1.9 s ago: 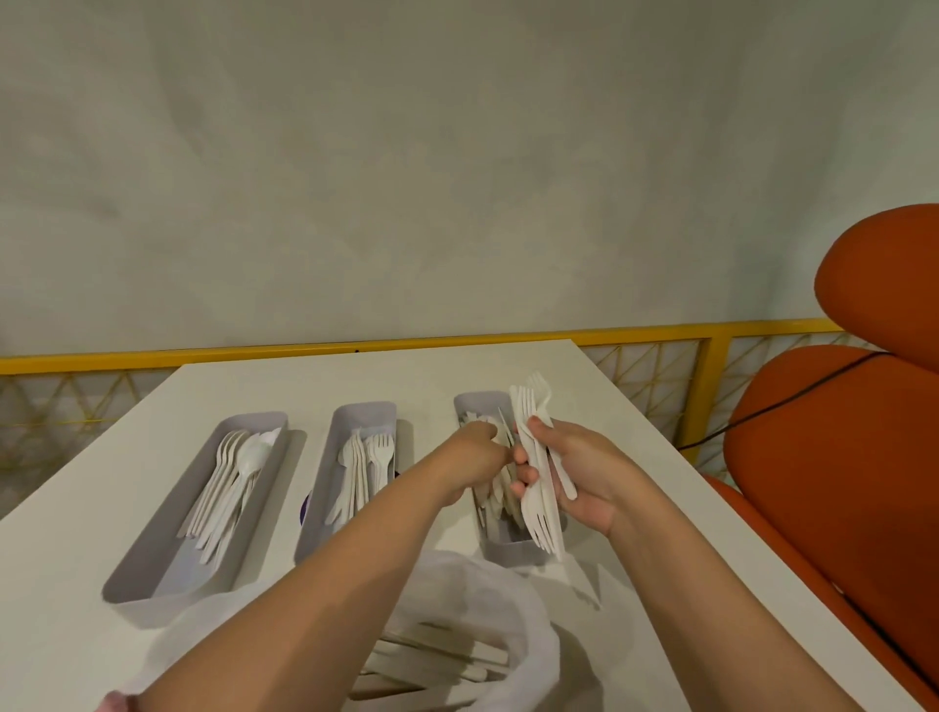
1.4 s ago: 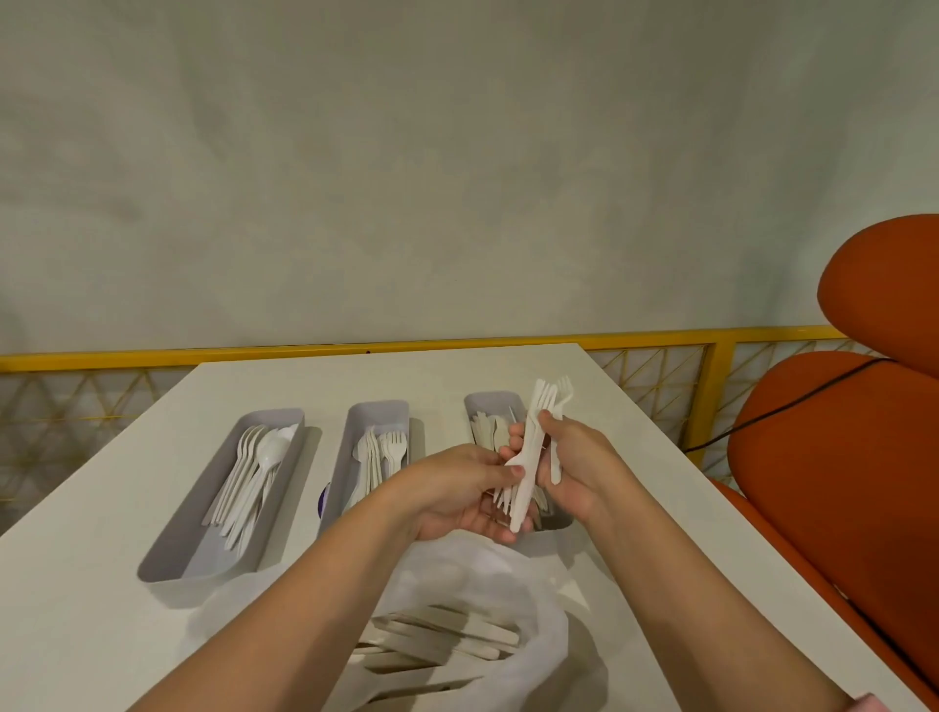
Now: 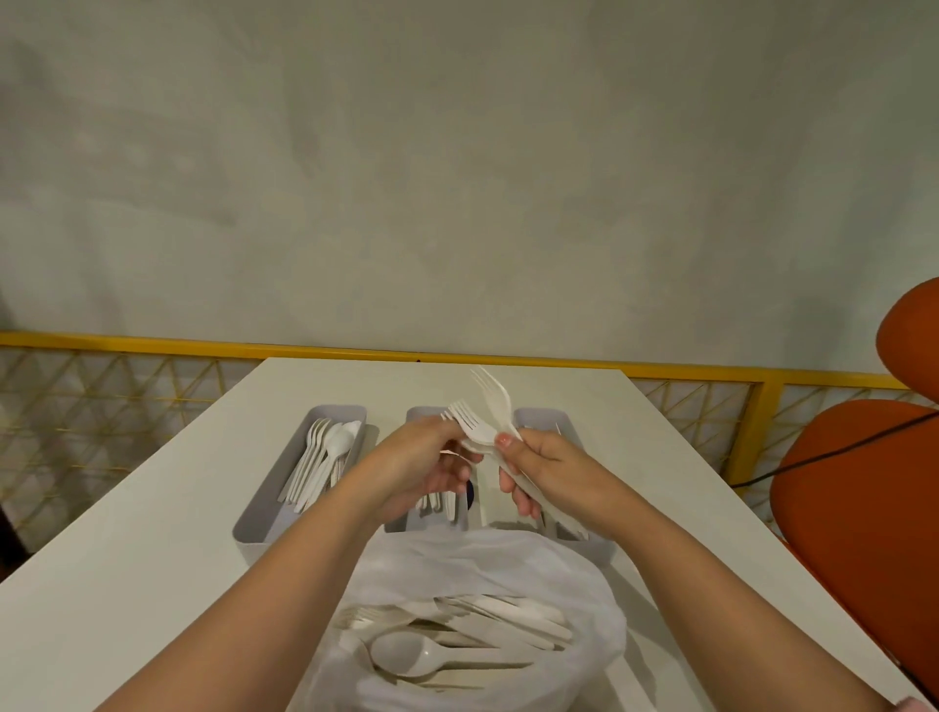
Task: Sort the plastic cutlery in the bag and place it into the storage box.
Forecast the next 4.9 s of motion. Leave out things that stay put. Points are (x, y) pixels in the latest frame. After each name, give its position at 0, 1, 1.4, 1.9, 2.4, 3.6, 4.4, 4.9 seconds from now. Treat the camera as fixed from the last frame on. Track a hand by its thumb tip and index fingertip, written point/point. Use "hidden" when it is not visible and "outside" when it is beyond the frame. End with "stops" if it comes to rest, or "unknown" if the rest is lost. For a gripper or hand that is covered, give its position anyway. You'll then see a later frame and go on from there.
bunch of white plastic forks: (491, 437) (464, 420) (473, 434) (470, 425) (448, 416) (422, 408) (414, 462) (423, 467)
left hand: (468, 427)/(491, 435) (454, 410)/(481, 411) (459, 401)/(485, 423) (474, 404)/(495, 412) (452, 397)/(475, 417) (429, 393)/(442, 399) (418, 436)/(412, 430) (423, 449)/(419, 429)
right hand: (495, 431)/(492, 470) (480, 420)/(463, 401) (471, 448)/(473, 412) (462, 431)/(461, 397) (447, 446)/(457, 382) (449, 421)/(451, 418) (458, 469)/(462, 462) (471, 482)/(470, 478)

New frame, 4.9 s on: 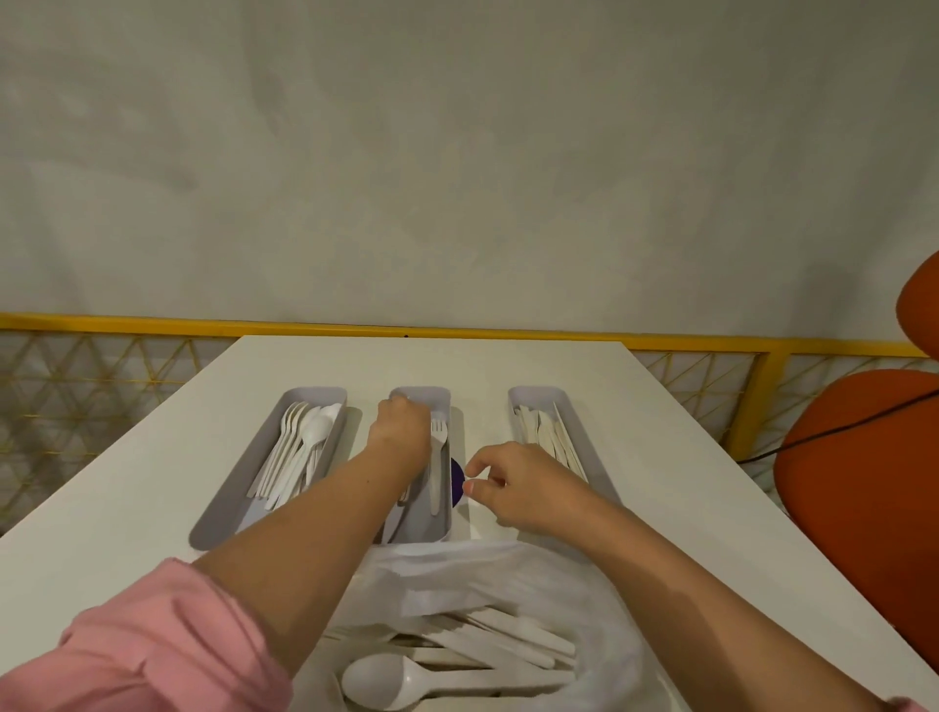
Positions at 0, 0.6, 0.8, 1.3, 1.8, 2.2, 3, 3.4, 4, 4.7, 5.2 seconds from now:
white plastic bag: (472, 631) (472, 631) (413, 691) (411, 667) (416, 681) (416, 678) (425, 687) (468, 614) stops
bunch of white plastic forks: (408, 455) (370, 464) (370, 464) hidden hidden hidden hidden hidden hidden hidden hidden
handful of white plastic cutlery: hidden hidden hidden (416, 666) (416, 675) (414, 674) (473, 506) (489, 464) (491, 420) (556, 423) (630, 398)
white plastic knife: hidden hidden hidden hidden hidden hidden hidden hidden (470, 373) (497, 363) (554, 439)
left hand: (408, 434)/(405, 412) (432, 505)/(428, 508) (372, 617)/(389, 606) (332, 541)/(371, 494) (339, 544)/(376, 500) (339, 544)/(376, 499) (303, 604)/(346, 647) (356, 531)/(376, 537) (497, 376)/(489, 407) (504, 373)/(517, 381) (542, 438)/(559, 438)
right hand: (459, 475)/(459, 469) (420, 613)/(432, 616) (441, 635)/(456, 593) outside/(404, 673) outside outside/(417, 703) (476, 557)/(489, 580) (466, 488)/(458, 502) (469, 437)/(451, 437) (525, 424)/(520, 420) (603, 393)/(600, 398)

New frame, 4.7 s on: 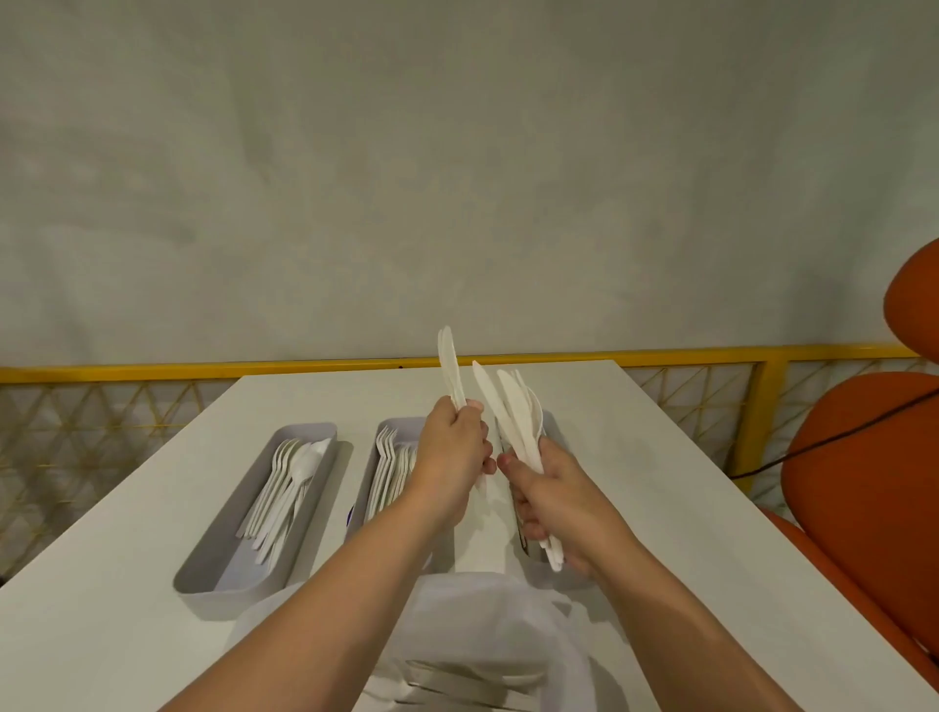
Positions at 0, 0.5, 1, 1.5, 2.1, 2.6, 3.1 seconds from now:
handful of white plastic cutlery: (528, 448) (605, 419) (606, 421) (603, 422) (622, 417) (601, 409) (605, 415)
white plastic knife: (456, 393) (526, 464) (547, 490) hidden hidden hidden hidden
white plastic knife: hidden hidden hidden (531, 378) (493, 410) (550, 386) (523, 418)
left hand: (473, 402)/(486, 409) (522, 464)/(537, 463) (542, 397)/(546, 406) (492, 351)/(482, 348) (465, 437)/(483, 443) (577, 394)/(586, 411) (526, 425)/(549, 431)
right hand: (497, 451)/(494, 447) (572, 416)/(570, 420) (567, 423)/(567, 426) (563, 413)/(558, 425) (611, 376)/(577, 406) (570, 405)/(553, 407) (578, 412)/(561, 414)

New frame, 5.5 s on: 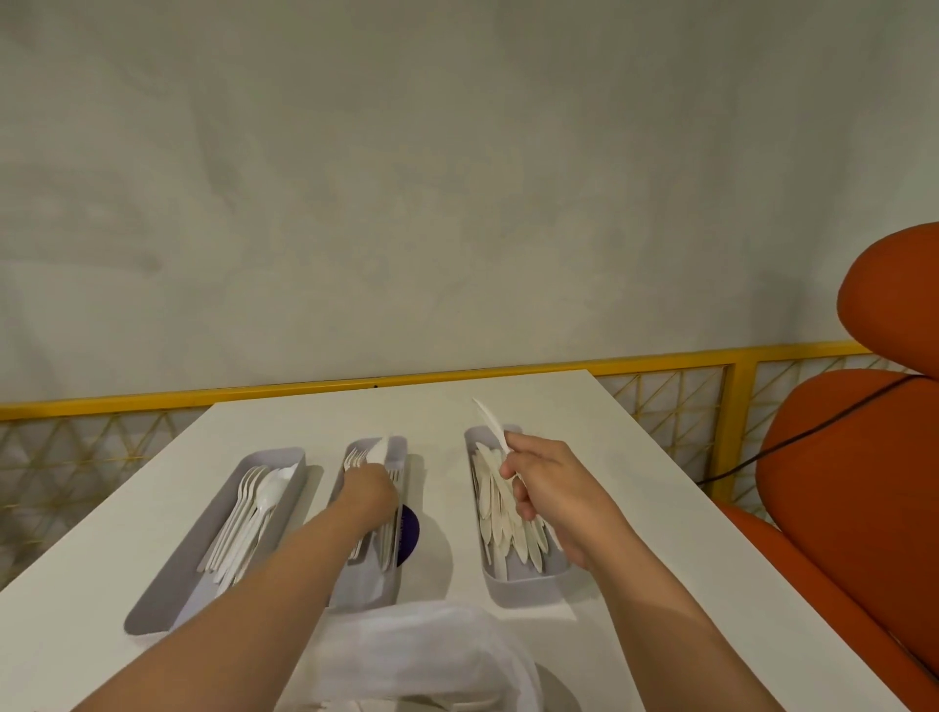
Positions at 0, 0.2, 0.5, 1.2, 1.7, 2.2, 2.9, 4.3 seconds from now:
white plastic bag: (418, 661) (418, 661) (418, 661) (418, 661) (418, 661) (418, 661) (418, 661) outside
white plastic spoon: (511, 458) (502, 462) (505, 467) (484, 465) (283, 446) (261, 505) (247, 521) (223, 542)
right hand: (517, 465)/(493, 467) (506, 464)/(477, 436) (503, 462)/(492, 433) (485, 466)/(474, 441) (417, 504)/(399, 496) (340, 608)/(318, 608) (338, 707)/(313, 689) outside

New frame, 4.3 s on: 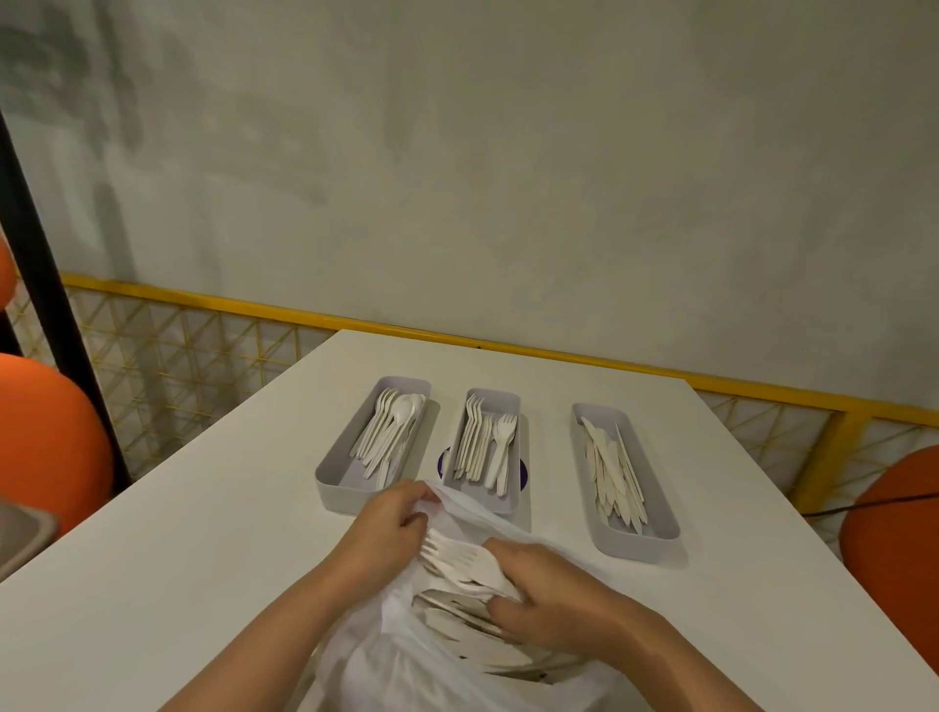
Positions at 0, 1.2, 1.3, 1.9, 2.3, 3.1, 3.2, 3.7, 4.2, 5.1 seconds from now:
white plastic bag: (455, 617) (463, 531) stops
bunch of white plastic forks: (477, 570) (504, 428) (498, 421) (461, 385) (454, 383) (440, 382) (448, 384) (467, 377) (462, 379) (480, 375)
pair of white plastic spoons: hidden (465, 423) (463, 418) (449, 393) (446, 397) (443, 399) (452, 404) (454, 407) (453, 410) (432, 405)
left hand: (416, 512)/(450, 498) (511, 399)/(526, 423) (505, 388)/(519, 414) (473, 364)/(494, 377) (474, 381)/(493, 375) (454, 358)/(486, 370) (465, 366)/(495, 374) (475, 388)/(486, 374) (468, 381)/(478, 367) (457, 377)/(468, 379)
right hand: (480, 588)/(477, 582) (476, 434)/(455, 435) (475, 421)/(451, 436) (478, 366)/(492, 363) (469, 353)/(467, 371) (457, 379)/(451, 359) (465, 383)/(458, 368) (484, 381)/(480, 365) (484, 386)/(475, 351) (500, 401)/(492, 350)

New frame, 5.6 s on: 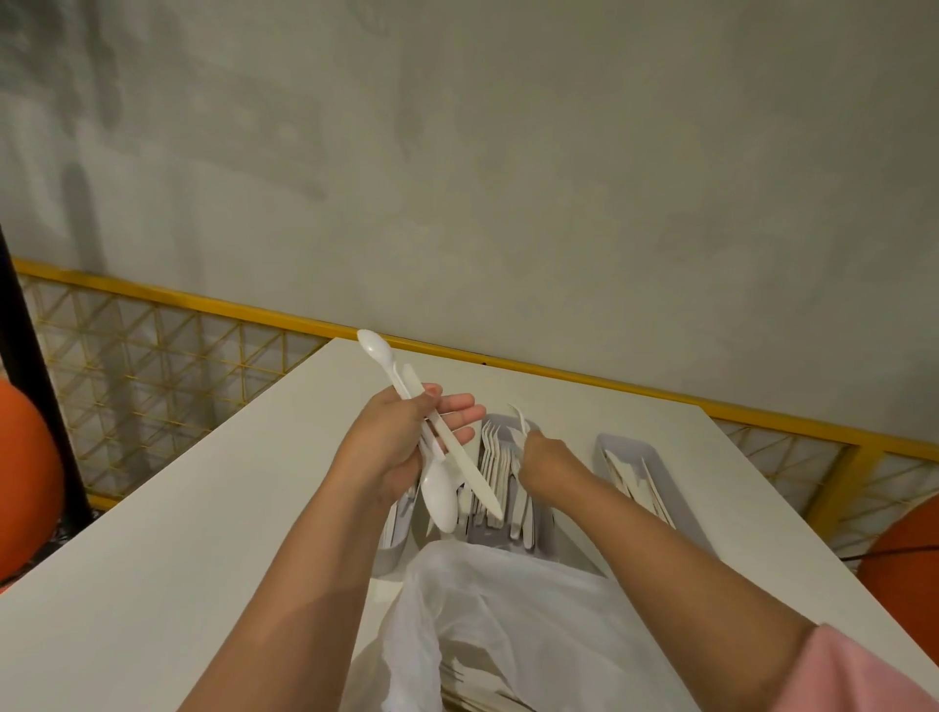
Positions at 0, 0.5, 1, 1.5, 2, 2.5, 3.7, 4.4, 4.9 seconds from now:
bunch of white plastic forks: (524, 448) (508, 477) (530, 500) stops
white plastic knife: (455, 446) (457, 446) (468, 446) (635, 464) (668, 530) (653, 487) hidden hidden hidden
pair of white plastic spoons: (417, 429) (424, 429) (429, 431) (437, 433) (446, 437) (448, 434) (527, 433) (535, 425) (460, 423)
left hand: (438, 391)/(446, 392) (451, 389)/(458, 390) (449, 390)/(461, 389) (455, 400)/(470, 394) (464, 406)/(482, 400) (463, 406)/(481, 396) (532, 403)/(576, 458) (547, 439)/(545, 425) (451, 427)/(455, 438)
right hand: (526, 465)/(531, 448) (503, 484)/(501, 483) (467, 439)/(468, 470) (644, 472)/(632, 475) (679, 533)/(675, 536) (479, 501)/(471, 515) (570, 359)/(561, 361) (574, 376)/(566, 361) (545, 422)/(550, 395)

